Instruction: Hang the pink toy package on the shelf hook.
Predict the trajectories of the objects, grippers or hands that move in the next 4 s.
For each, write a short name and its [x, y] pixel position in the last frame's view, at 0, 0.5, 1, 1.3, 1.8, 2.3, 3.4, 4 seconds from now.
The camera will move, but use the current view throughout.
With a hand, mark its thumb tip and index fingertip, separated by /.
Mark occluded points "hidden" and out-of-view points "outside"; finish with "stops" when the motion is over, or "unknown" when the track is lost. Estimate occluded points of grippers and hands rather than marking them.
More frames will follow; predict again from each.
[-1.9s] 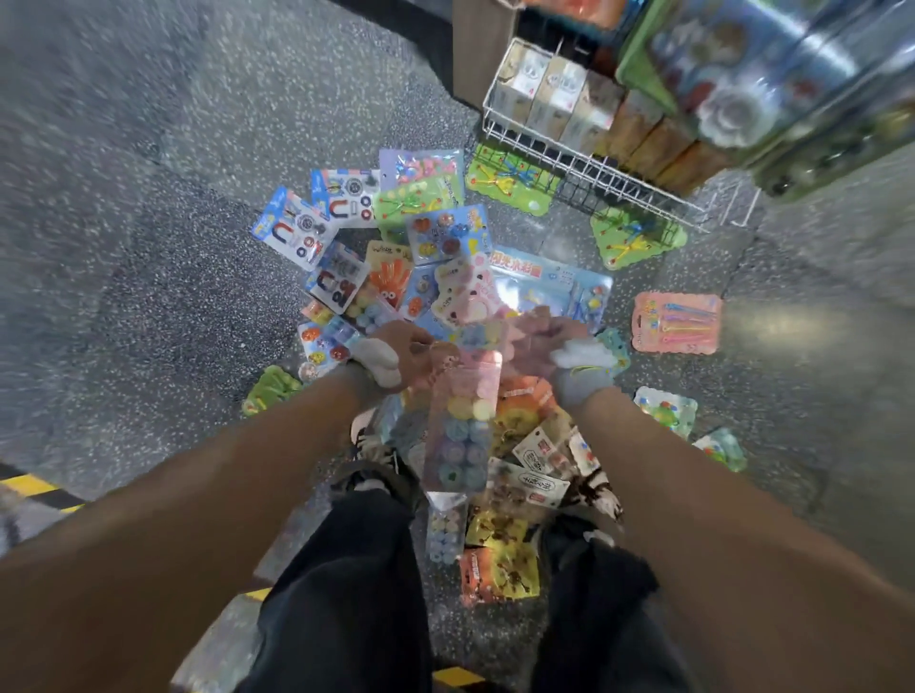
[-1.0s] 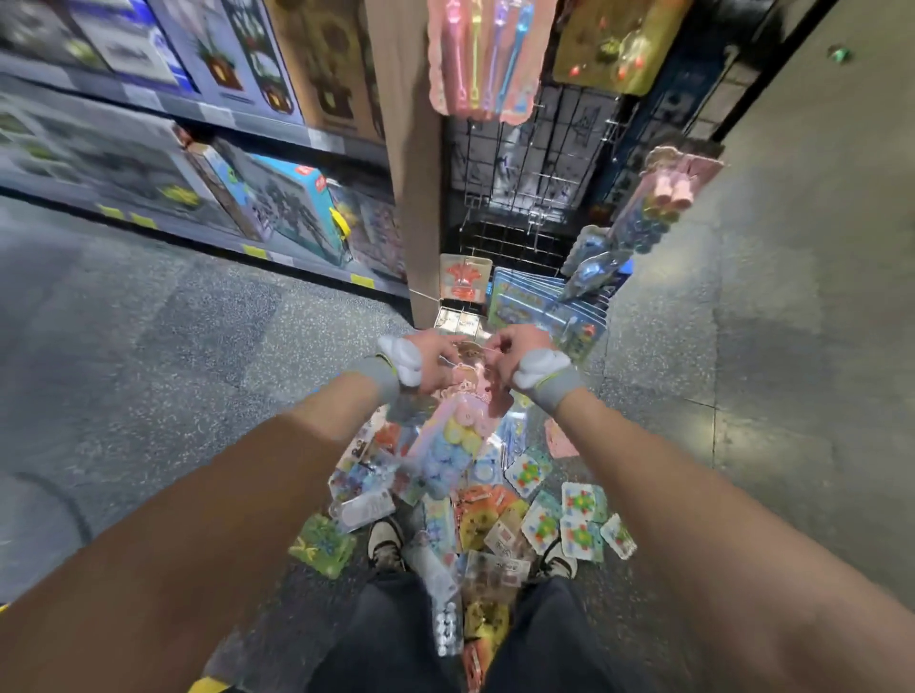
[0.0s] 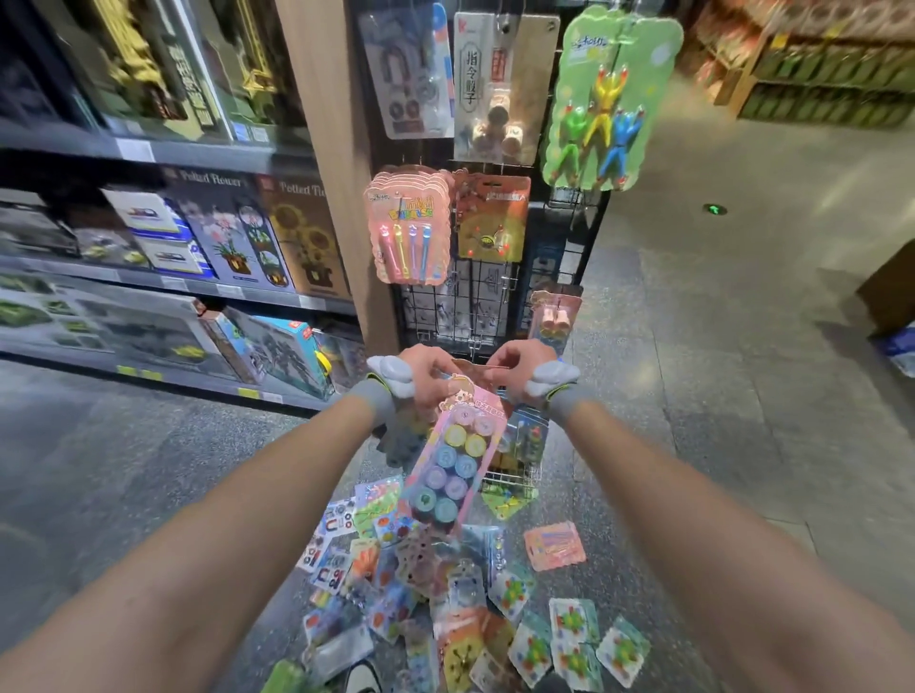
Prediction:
pink pack of pastel stamps: [493, 397] [508, 370] [506, 352] [501, 343] [499, 339] [503, 327] [503, 311] [504, 300]
pink pack of pastel stamps: [452, 460] [477, 427] [472, 399] [463, 396] [454, 392] [441, 392] [427, 410] [431, 411]
blue pack of pastel stamps: [405, 436] [425, 402] [428, 385] [421, 385] [411, 380] [397, 382] [381, 404] [386, 414]
left hand: [464, 388]/[466, 386] [478, 357]/[476, 356] [466, 339]/[468, 337] [459, 339]/[457, 339] [448, 342]/[449, 341] [429, 342]/[433, 340] [408, 361]/[412, 356] [401, 357]/[402, 355]
right hand: [484, 372]/[488, 374] [512, 342]/[514, 344] [535, 322]/[529, 322] [526, 305]/[521, 310] [524, 310]/[518, 304] [526, 303]/[525, 301] [524, 297]/[529, 293] [441, 322]/[452, 349]

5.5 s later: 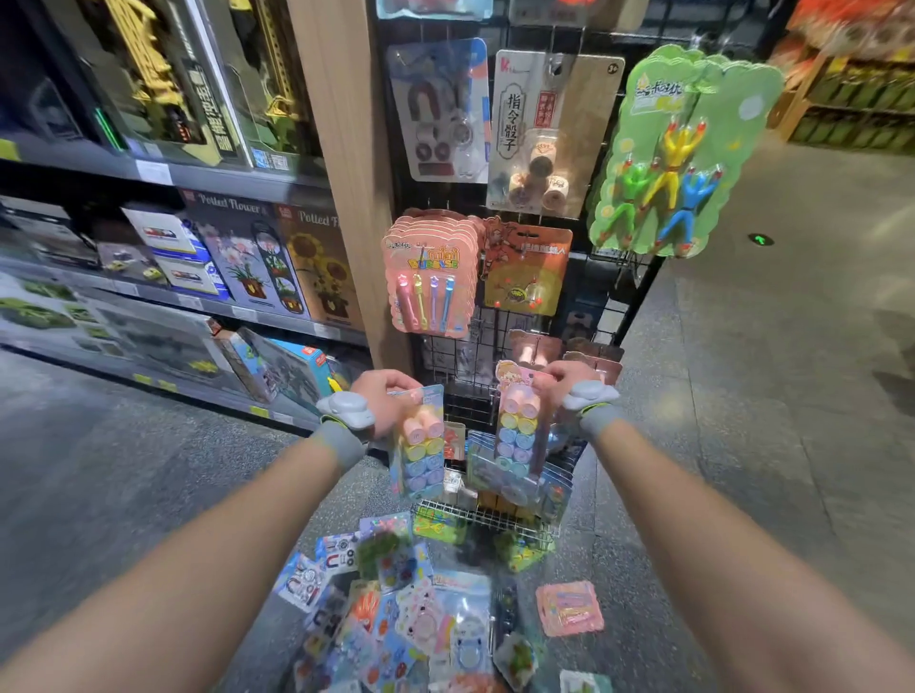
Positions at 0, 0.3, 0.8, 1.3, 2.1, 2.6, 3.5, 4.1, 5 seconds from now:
pink pack of pastel stamps: [520, 419] [531, 406] [529, 391] [528, 380] [533, 356] stops
blue pack of pastel stamps: [422, 443] [434, 449] [435, 450] [420, 463] [448, 460] [459, 476] [523, 439] [526, 405] [522, 390]
left hand: [419, 393]/[422, 395] [431, 402]/[424, 407] [432, 401]/[425, 407] [415, 415]/[406, 420] [445, 401]/[438, 411] [464, 404]/[453, 417] [463, 396]/[448, 424] [441, 427]/[425, 453] [416, 475]/[400, 506]
right hand: [538, 380]/[533, 383] [549, 368]/[545, 365] [551, 364]/[544, 363] [543, 358]/[548, 355] [540, 382]/[536, 398] [473, 406]/[478, 420] [542, 387]/[548, 399] [551, 365]/[551, 367] [550, 370]/[555, 371]

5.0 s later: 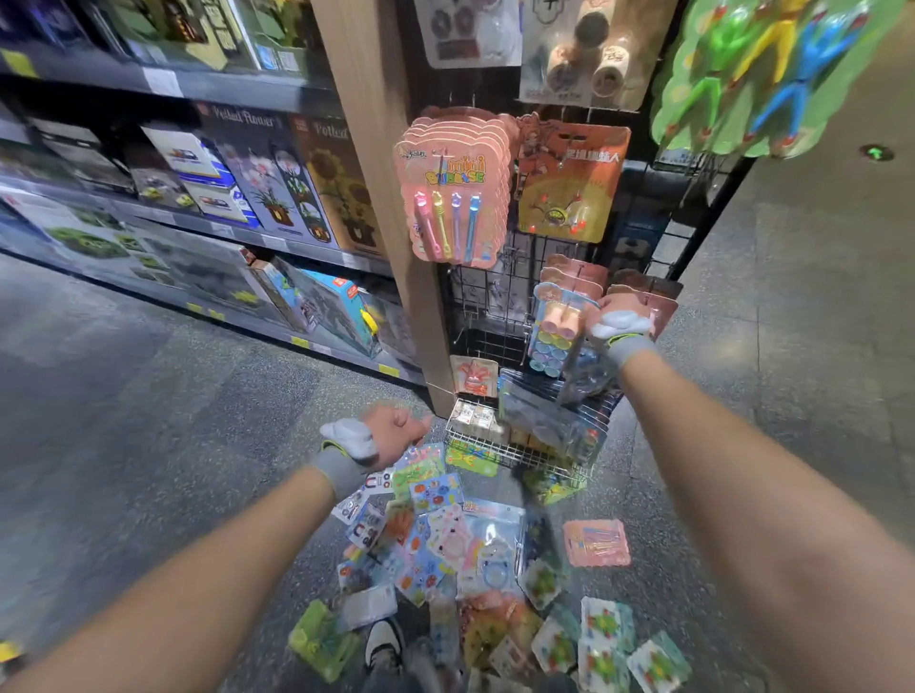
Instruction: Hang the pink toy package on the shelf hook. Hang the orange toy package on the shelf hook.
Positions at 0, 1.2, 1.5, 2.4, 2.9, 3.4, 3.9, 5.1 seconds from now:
orange spider toy package: [483, 626] [483, 626] [483, 626] [485, 633] [482, 636] [469, 640] [481, 658] [393, 444]
orange spider toy package: [519, 622] [519, 622] [519, 622] [519, 622] [508, 620] [499, 634] [536, 633] [450, 450]
left hand: [431, 419]/[412, 451] [411, 604]/[400, 627] [435, 652]/[419, 680] [474, 615]/[465, 592] [472, 606]/[465, 602] [458, 615]/[461, 612] [486, 616]/[467, 623] [407, 386]/[396, 383]
right hand: [588, 310]/[596, 311] [509, 639]/[508, 648] [531, 689]/[536, 692] [514, 637]/[528, 618] [509, 615]/[514, 603] [506, 624]/[502, 620] [547, 603]/[541, 593] [441, 390]/[443, 377]

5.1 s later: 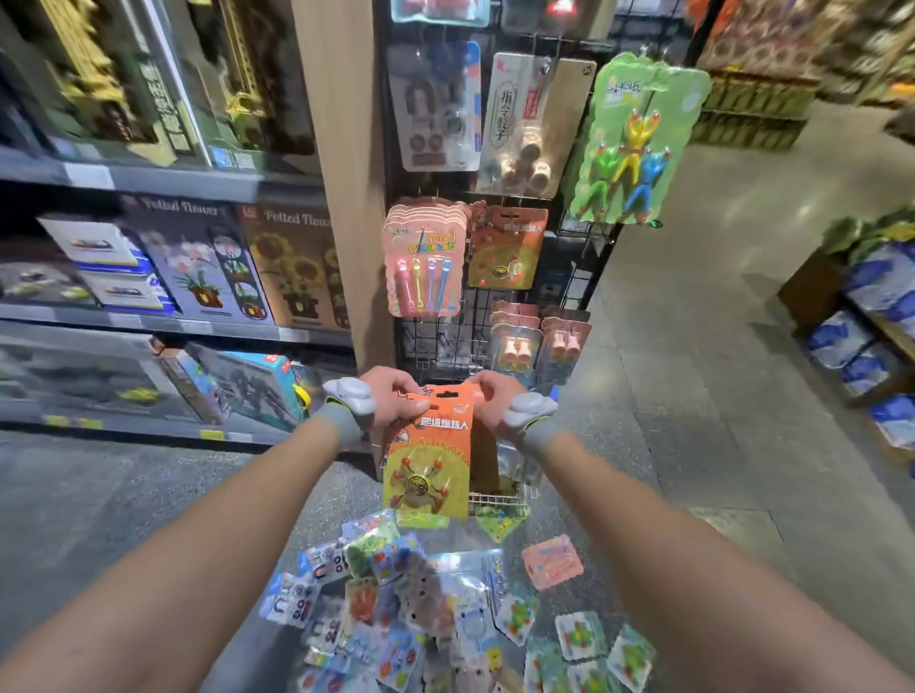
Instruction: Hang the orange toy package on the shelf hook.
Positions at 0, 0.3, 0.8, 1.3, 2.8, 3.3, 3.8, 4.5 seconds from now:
orange spider toy package: [429, 454] [454, 417] [486, 402] [450, 357] [425, 356] [424, 371] [436, 372] [486, 367]
orange spider toy package: [483, 443] [522, 411] [637, 399] [595, 319] [572, 226] [603, 204] [651, 169] [651, 169]
left hand: [430, 404]/[420, 403] [452, 361]/[442, 362] [481, 350]/[469, 354] [438, 306]/[430, 314] [414, 308]/[408, 315] [411, 324]/[405, 331] [421, 324]/[417, 332] [456, 312]/[459, 323]
right hand: [463, 400]/[461, 389] [483, 351]/[484, 343] [546, 331]/[540, 313] [542, 276]/[542, 260] [536, 241]/[534, 220] unknown

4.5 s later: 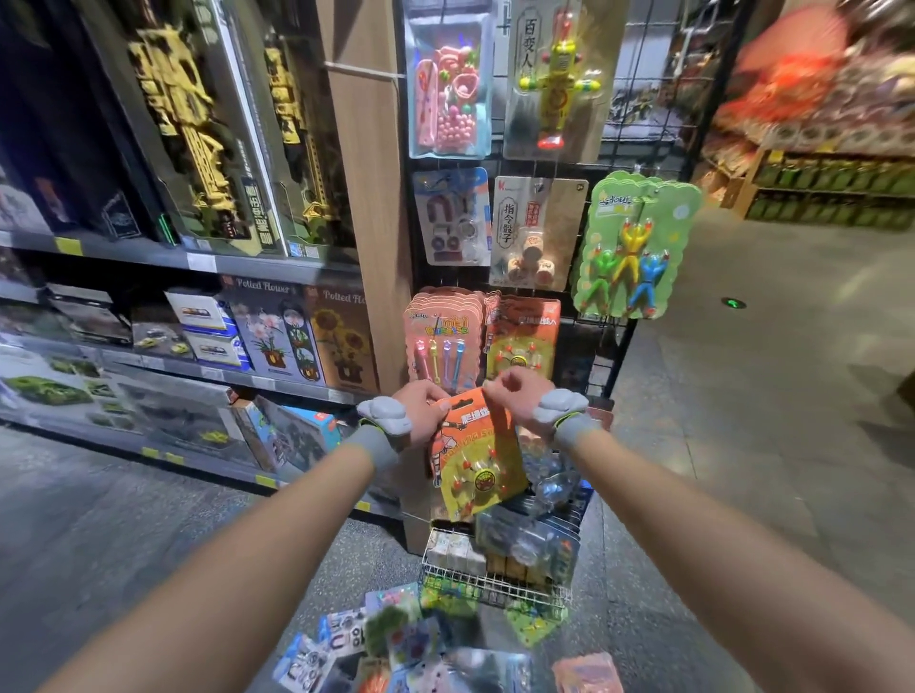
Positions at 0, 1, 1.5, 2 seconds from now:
orange spider toy package: [476, 453] [522, 383] [525, 368] [522, 356]
left hand: [448, 397]/[451, 407] [443, 392]/[424, 419] [429, 422]/[410, 446] [393, 466]/[377, 493]
right hand: [483, 381]/[496, 396] [539, 340]/[550, 328] [543, 326]/[556, 317] [548, 322]/[552, 314]

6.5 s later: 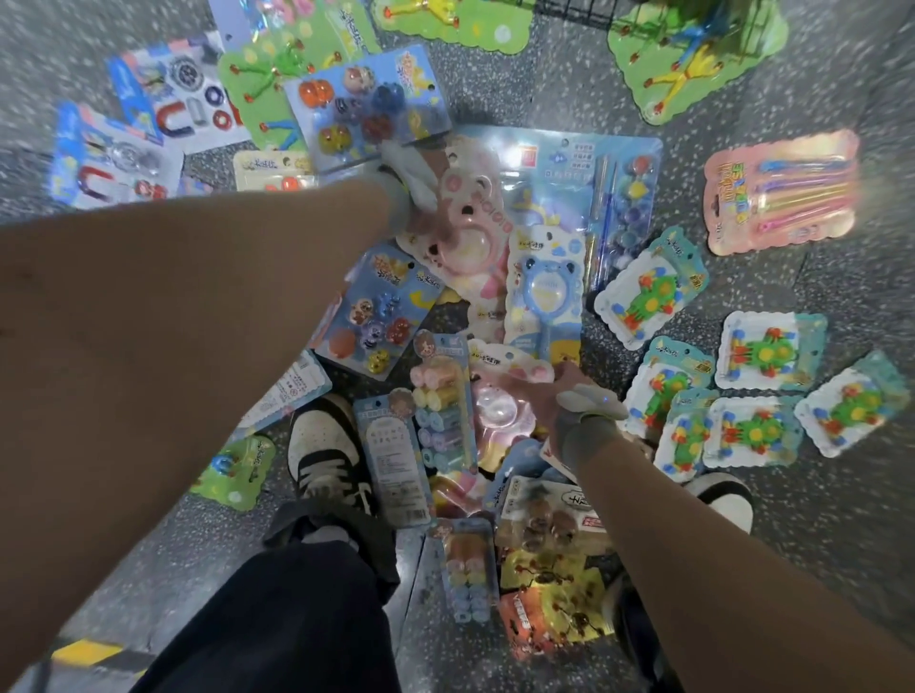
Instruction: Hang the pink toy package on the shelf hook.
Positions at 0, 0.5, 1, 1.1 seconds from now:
right hand: [496, 371]/[536, 373] [514, 361]/[528, 373] [518, 376]/[526, 380] [514, 378]/[520, 372]

